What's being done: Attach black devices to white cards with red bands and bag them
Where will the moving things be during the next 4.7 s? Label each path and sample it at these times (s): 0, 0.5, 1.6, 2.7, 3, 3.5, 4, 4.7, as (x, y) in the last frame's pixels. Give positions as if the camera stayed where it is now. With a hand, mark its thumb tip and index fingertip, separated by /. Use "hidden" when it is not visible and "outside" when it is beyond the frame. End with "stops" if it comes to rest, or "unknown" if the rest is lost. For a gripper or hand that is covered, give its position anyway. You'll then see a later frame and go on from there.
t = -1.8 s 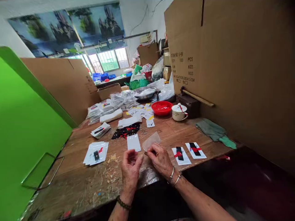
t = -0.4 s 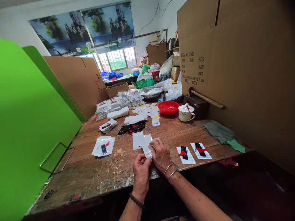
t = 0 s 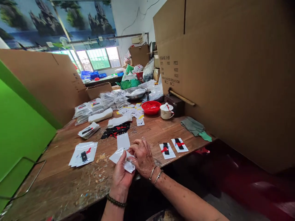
small clear plastic bag: (122, 159) (148, 154) (158, 152) (159, 155) (148, 151) (155, 145) (140, 142) (129, 156)
white card with black device and red band: (167, 150) (167, 150) (168, 149) (166, 148) (165, 148) (163, 152) (154, 153) (142, 169)
left hand: (129, 152)/(129, 150) (156, 148)/(156, 151) (168, 146)/(165, 148) (166, 150)/(163, 149) (158, 150)/(154, 149) (156, 153)/(155, 148) (153, 149)/(146, 145) (127, 145)/(130, 147)
right hand: (129, 158)/(129, 153) (171, 143)/(167, 139) (171, 142)/(171, 144) (163, 150)/(161, 145) (161, 149)/(161, 146) (158, 151)/(156, 148) (149, 152)/(152, 150) (138, 166)/(140, 160)

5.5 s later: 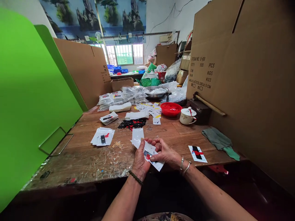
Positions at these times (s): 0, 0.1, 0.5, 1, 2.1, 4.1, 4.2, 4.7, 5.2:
small clear plastic bag: (145, 148) (146, 147) (142, 148) (140, 146) (142, 147) (105, 141) (106, 141) (106, 138) (106, 138)
white card with black device and red band: (155, 160) (154, 159) (148, 153) (145, 151) (144, 149) (106, 142) (107, 142) (108, 139) (108, 139)
small clear plastic bag: (138, 134) (138, 134) (138, 134) (138, 134) (138, 134) (138, 134) (137, 138) (141, 148) (144, 149)
left hand: (145, 138)/(148, 140) (146, 139)/(148, 140) (140, 138)/(144, 139) (139, 138)/(144, 139) (138, 140)/(141, 136) (101, 131)/(99, 131) (105, 132)/(103, 130) (138, 148)/(137, 153) (137, 143)/(138, 141)
right hand: (150, 159)/(153, 143) (150, 158)/(154, 142) (149, 152)/(155, 141) (146, 151)/(152, 145) (149, 147)/(147, 148) (137, 144)/(136, 142) (137, 144)/(137, 144) (143, 150)/(144, 148) (150, 146)/(151, 150)

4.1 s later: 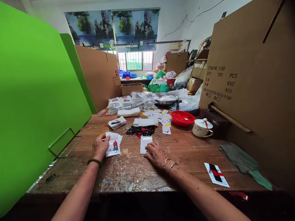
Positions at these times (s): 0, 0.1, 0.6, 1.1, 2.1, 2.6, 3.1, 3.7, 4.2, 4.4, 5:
small clear plastic bag: (146, 144) (146, 146) (154, 161) (163, 165) (166, 159) (162, 155) (166, 155) (193, 158) (224, 161) (223, 161) (220, 163)
white card with black device and red band: (216, 174) (216, 174) (216, 174) (216, 174) (216, 174) (216, 174) (216, 174) (216, 174) (216, 174) (215, 165) (217, 165)
left hand: (111, 136)/(109, 135) (114, 137)/(113, 135) (151, 160)/(149, 165) (150, 154)/(151, 152) (153, 165)/(153, 165) (159, 156)/(159, 156) (165, 154)/(164, 148) (183, 151)/(188, 154) (211, 156)/(214, 159) stops
right hand: (146, 153)/(146, 151) (146, 153)/(146, 153) (156, 162)/(156, 159) (164, 159)/(165, 164) (162, 164)/(160, 167) (162, 159)/(157, 160) (165, 159)/(168, 152) (187, 165)/(188, 153) (223, 161)/(220, 159) (220, 160)/(218, 158) (212, 161)/(214, 156)

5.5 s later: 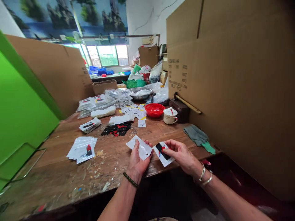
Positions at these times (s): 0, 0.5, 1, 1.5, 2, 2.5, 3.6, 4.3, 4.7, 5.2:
small clear plastic bag: (139, 147) (121, 154) (117, 157) (119, 154) (119, 157) (117, 156) (120, 179) (109, 175) (111, 167) (110, 162)
white card with black device and red band: (164, 153) (137, 170) (132, 167) (132, 161) (129, 161) (121, 157) (120, 183) (109, 180) (111, 170) (110, 164)
left hand: (139, 140)/(144, 141) (119, 146)/(125, 145) (117, 148)/(123, 146) (121, 147)/(126, 146) (121, 149)/(124, 149) (121, 150)/(124, 148) (112, 174)/(119, 170) (103, 171)/(108, 173) (108, 160)/(112, 163) (106, 152)/(110, 154)
right hand: (161, 148)/(161, 146) (133, 165)/(136, 162) (130, 163)/(135, 157) (130, 159)/(136, 152) (125, 161)/(133, 152) (124, 159)/(133, 157) (119, 171)/(130, 169) (112, 165)/(117, 165) (111, 160)/(118, 156) (111, 155)/(115, 151)

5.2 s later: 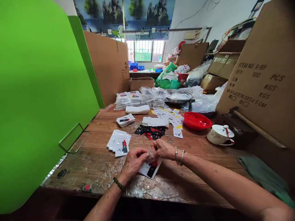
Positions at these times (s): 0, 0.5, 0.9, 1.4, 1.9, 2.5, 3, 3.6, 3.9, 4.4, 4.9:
small clear plastic bag: (151, 165) (150, 164) (149, 165) (148, 153) (150, 156) (148, 155) (147, 157) (145, 156) (145, 156) (150, 157) (150, 156)
white card with black device and red band: (152, 168) (150, 166) (150, 167) (149, 156) (151, 157) (149, 159) (146, 160) (145, 160) (145, 160) (151, 159) (151, 158)
left hand: (150, 154)/(151, 156) (148, 153)/(155, 150) (147, 151)/(151, 155) (150, 143)/(153, 147) (150, 146)/(153, 148) (147, 146)/(147, 141) (148, 146)/(146, 147) (149, 151)/(148, 147) (150, 150)/(148, 148) (147, 141)/(145, 147) (149, 142)/(149, 145)
right hand: (152, 157)/(156, 154) (151, 153)/(158, 154) (151, 149)/(156, 152) (152, 144)/(154, 146) (149, 147)/(154, 148) (153, 145)/(153, 145) (151, 148)/(153, 150) (150, 145)/(151, 142) (149, 144)/(149, 146) (151, 145)/(150, 146) (154, 146)/(151, 148)

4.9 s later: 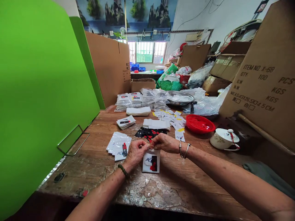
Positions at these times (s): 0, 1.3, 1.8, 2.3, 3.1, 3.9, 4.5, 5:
small clear plastic bag: (151, 161) (149, 161) (149, 157) (149, 163) (122, 155) hidden hidden hidden
white card with black device and red band: (153, 163) (150, 165) (150, 161) (150, 166) (123, 157) hidden hidden hidden
stack of bagged white cards: (118, 144) (118, 144) (118, 144) (118, 144) (118, 147) (128, 141) (131, 151) (128, 153)
left hand: (150, 146)/(150, 150) (148, 147)/(143, 149) (149, 150)/(148, 147) (148, 154)/(147, 153) (114, 144)/(110, 139) (127, 148)/(127, 145) (128, 163)/(129, 148) (133, 161)/(125, 148)
right hand: (155, 150)/(152, 152) (149, 153)/(150, 153) (148, 154)/(147, 152) (151, 154)/(152, 155) (129, 148)/(127, 140) (130, 153)/(133, 136) (133, 160)/(132, 146) (128, 162)/(130, 152)

